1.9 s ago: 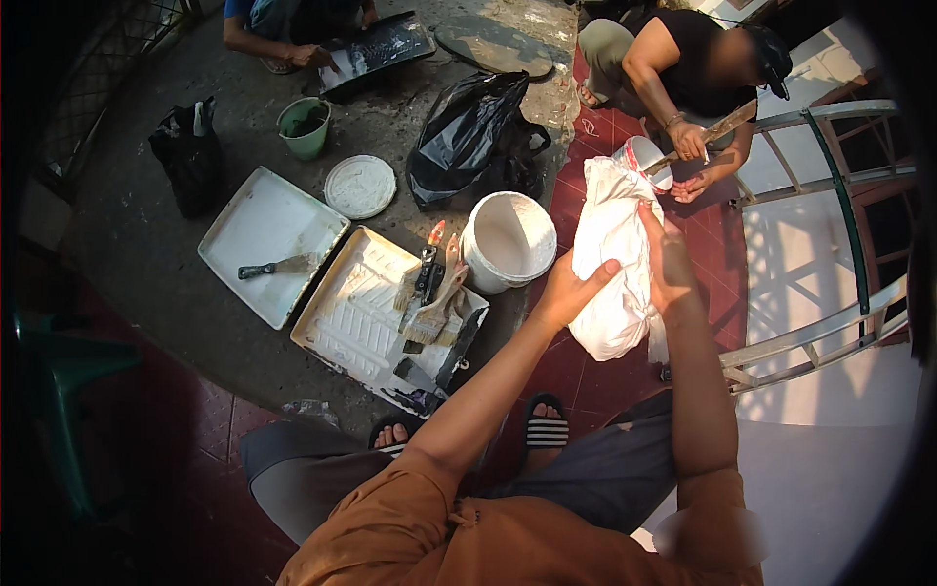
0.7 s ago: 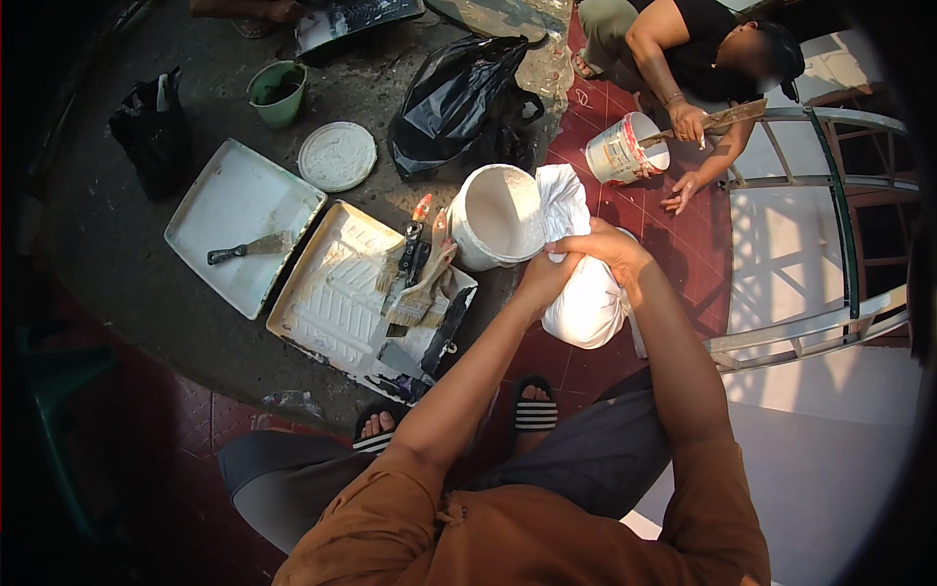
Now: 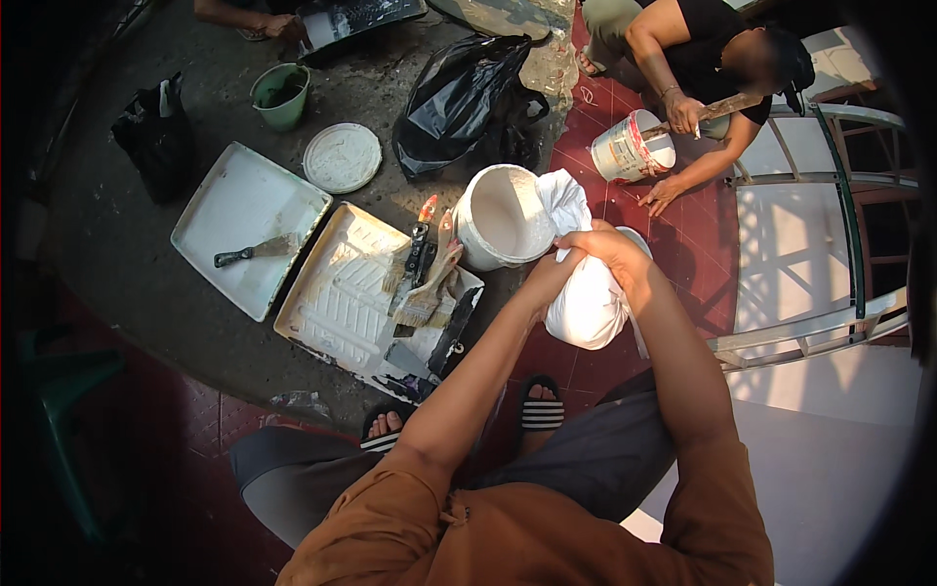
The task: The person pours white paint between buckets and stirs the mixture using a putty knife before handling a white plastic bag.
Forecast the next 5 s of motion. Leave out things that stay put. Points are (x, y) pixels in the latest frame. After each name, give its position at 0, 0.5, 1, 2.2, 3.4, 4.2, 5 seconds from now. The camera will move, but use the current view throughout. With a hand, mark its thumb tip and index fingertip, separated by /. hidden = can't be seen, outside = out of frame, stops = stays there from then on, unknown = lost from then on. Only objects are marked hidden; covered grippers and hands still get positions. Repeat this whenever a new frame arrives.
left hand: (583, 244)/(587, 259) (605, 248)/(589, 235) (594, 249)/(594, 244) (584, 250)/(584, 256) (591, 257)/(593, 265) (593, 254)/(596, 271) (599, 262)/(601, 280)
right hand: (557, 241)/(558, 235) (562, 218)/(566, 217) (557, 229)/(561, 224) (547, 252)/(561, 245) (553, 242)/(551, 238) (541, 234)/(557, 239) (544, 233)/(556, 240)

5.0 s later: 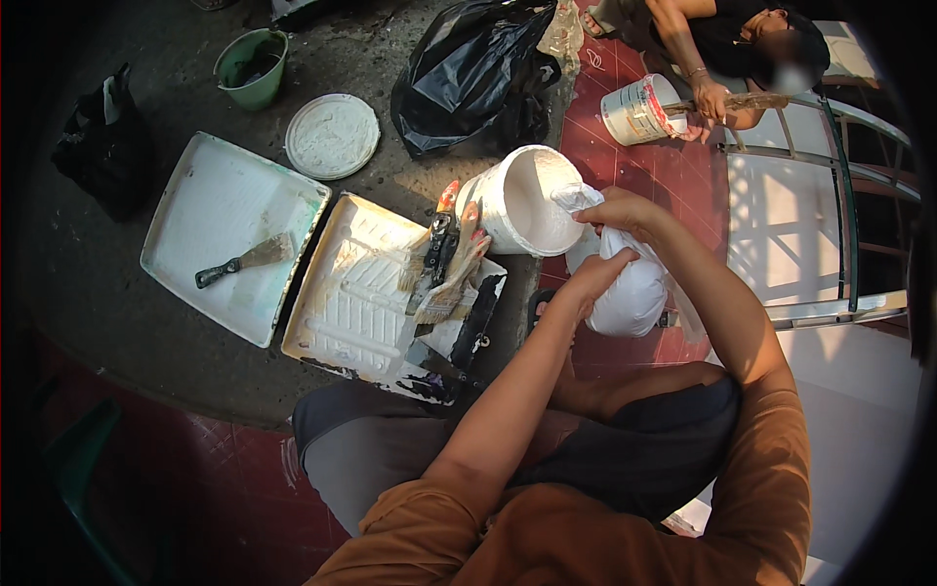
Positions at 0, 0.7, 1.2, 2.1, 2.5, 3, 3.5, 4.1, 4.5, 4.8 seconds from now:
left hand: (635, 254)/(628, 266) (630, 255)/(628, 267) (625, 243)/(631, 254) (618, 241)/(620, 242) (621, 241)/(623, 241) (619, 245)/(623, 246) (616, 235)/(627, 243) (627, 244)/(620, 241) (627, 241)/(622, 247) (628, 242)/(630, 251)
right hand: (573, 218)/(583, 223) (579, 209)/(586, 220) (583, 216)/(585, 222) (584, 251)/(590, 236) (588, 251)/(596, 241) (589, 246)/(592, 236) (586, 236)/(590, 241) (584, 239)/(589, 238) (584, 229)/(580, 232) (585, 224)/(588, 228)

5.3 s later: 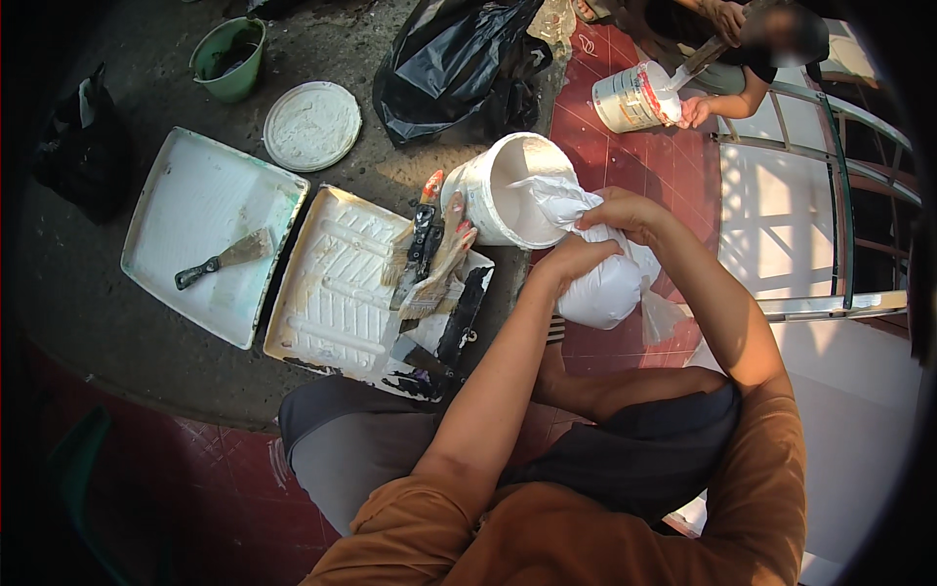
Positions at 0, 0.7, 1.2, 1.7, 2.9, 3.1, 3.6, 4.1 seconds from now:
right hand: (576, 226)/(571, 219) (568, 227)/(583, 211) (571, 216)/(570, 212) (575, 214)/(572, 211) (578, 214)/(578, 206) (577, 212)/(580, 206) (579, 208)/(584, 213) (564, 201)/(570, 209)

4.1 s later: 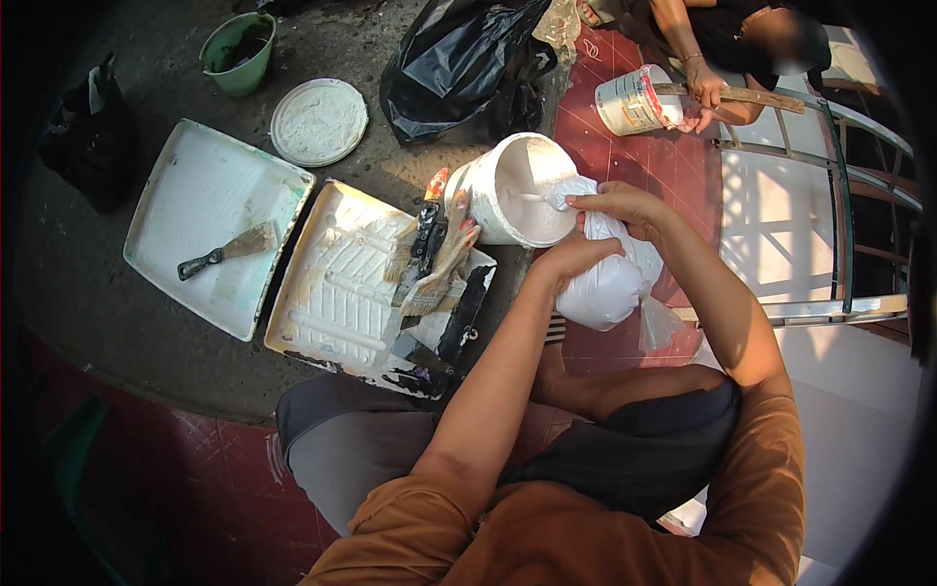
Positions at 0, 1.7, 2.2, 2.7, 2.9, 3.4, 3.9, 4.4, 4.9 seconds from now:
left hand: (618, 249)/(615, 241) (623, 261)/(617, 255) (620, 268)/(615, 259) (617, 268)/(611, 264) (614, 270)/(608, 265) (613, 268)/(606, 259) (618, 269)/(613, 267) (614, 268)/(611, 263) (613, 264)/(611, 254)
right hand: (567, 201)/(573, 209) (575, 175)/(573, 187) (572, 189)/(571, 193) (571, 189)/(574, 185) (566, 199)/(577, 185) (570, 192)/(577, 189) (572, 191)/(575, 188) (569, 179)/(571, 181) (568, 184)/(568, 183)

